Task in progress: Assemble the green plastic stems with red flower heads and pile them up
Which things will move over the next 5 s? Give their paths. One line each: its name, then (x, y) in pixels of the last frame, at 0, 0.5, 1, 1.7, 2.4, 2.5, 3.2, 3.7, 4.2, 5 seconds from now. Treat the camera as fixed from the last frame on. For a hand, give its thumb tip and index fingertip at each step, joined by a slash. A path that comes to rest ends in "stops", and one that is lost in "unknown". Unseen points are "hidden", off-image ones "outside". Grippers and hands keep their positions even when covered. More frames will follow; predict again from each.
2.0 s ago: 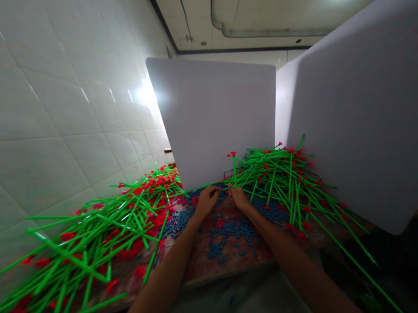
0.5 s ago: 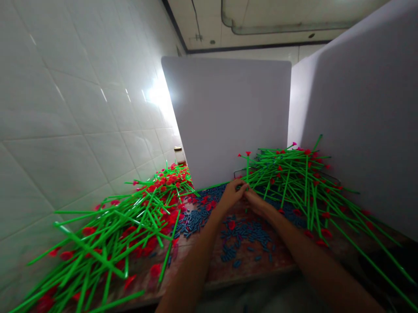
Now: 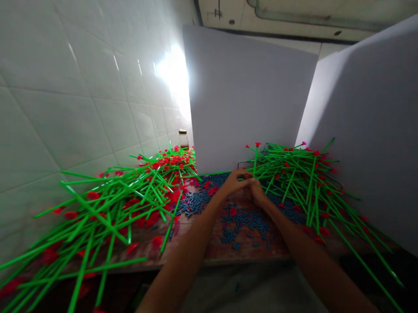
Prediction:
green stem with red flower head: (255, 163) (259, 165) (276, 164) (280, 158) (267, 149) (281, 128) (250, 163) (245, 148) hidden hidden
left hand: (255, 181)/(254, 178) (256, 185)/(256, 181) (245, 168)/(245, 169) (245, 171)/(245, 175) (238, 173)/(238, 177) (237, 173)/(237, 177) (233, 171)/(234, 175) (232, 169)/(232, 173) (235, 172)/(234, 175) (191, 178)/(194, 177)
right hand: (246, 177)/(249, 187) (246, 181)/(249, 187) (260, 167)/(265, 180) (262, 164)/(267, 178) (257, 152)/(259, 167) (265, 136)/(267, 155) (240, 172)/(244, 183) (244, 166)/(244, 169) (247, 170)/(245, 171) (241, 175)/(240, 177)

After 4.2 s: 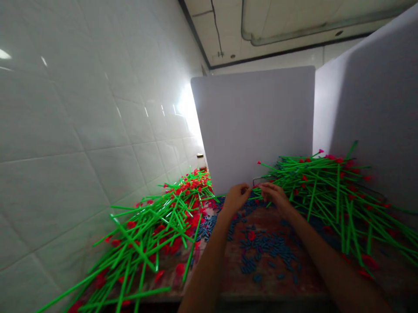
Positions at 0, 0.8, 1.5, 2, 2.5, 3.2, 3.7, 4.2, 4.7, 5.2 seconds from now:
green stem with red flower head: hidden (211, 194) (239, 190) (246, 188) (245, 195) stops
left hand: (249, 189)/(249, 191) (209, 197)/(212, 196) (238, 192)/(233, 200) (246, 190)/(245, 195) (244, 194)/(241, 201) (240, 192)/(235, 202) stops
right hand: (260, 186)/(259, 186) (255, 192)/(254, 194) (253, 206)/(251, 204) (251, 206)/(250, 205) (261, 191)/(259, 191) (261, 189)/(259, 188) (261, 188)/(260, 188) (260, 189)/(259, 189) (260, 192)/(257, 190) (262, 187)/(260, 187)

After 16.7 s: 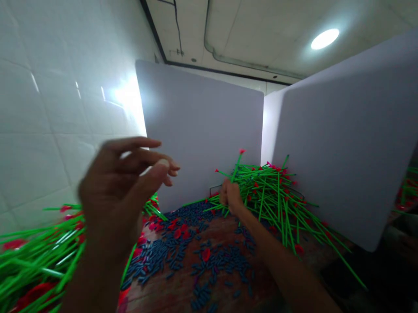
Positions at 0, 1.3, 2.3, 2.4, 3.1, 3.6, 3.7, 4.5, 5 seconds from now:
green stem with red flower head: (235, 170) (215, 188) (236, 169) hidden hidden hidden hidden hidden hidden
green stem with red flower head: hidden hidden hidden hidden hidden hidden hidden (175, 220) (184, 214)
right hand: (224, 180)/(227, 193) (216, 198)/(213, 206) (237, 186)/(229, 182) (231, 190)/(219, 190) (209, 222)/(203, 221) (206, 225)/(200, 222) (206, 221)/(201, 219) (214, 219)/(209, 216) (206, 230)/(204, 227)

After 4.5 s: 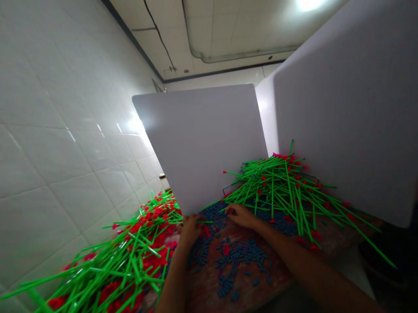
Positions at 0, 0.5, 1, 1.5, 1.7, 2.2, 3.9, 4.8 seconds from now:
green stem with red flower head: (198, 223) (203, 216) (208, 219) (202, 220) (201, 223) (206, 215) (229, 190) (228, 189)
left hand: (200, 225)/(204, 219) (210, 215)/(214, 212) (216, 215)/(217, 216) (217, 214)/(218, 216) (218, 216)/(219, 217) (216, 214)/(224, 208) (220, 208)/(222, 208) (214, 217)/(220, 211)
right hand: (231, 217)/(225, 215) (225, 228)/(223, 225) (226, 205)/(226, 207) (224, 208)/(224, 209) (223, 213)/(223, 213) (225, 218)/(224, 215) (225, 205)/(230, 216) (224, 206)/(232, 214)

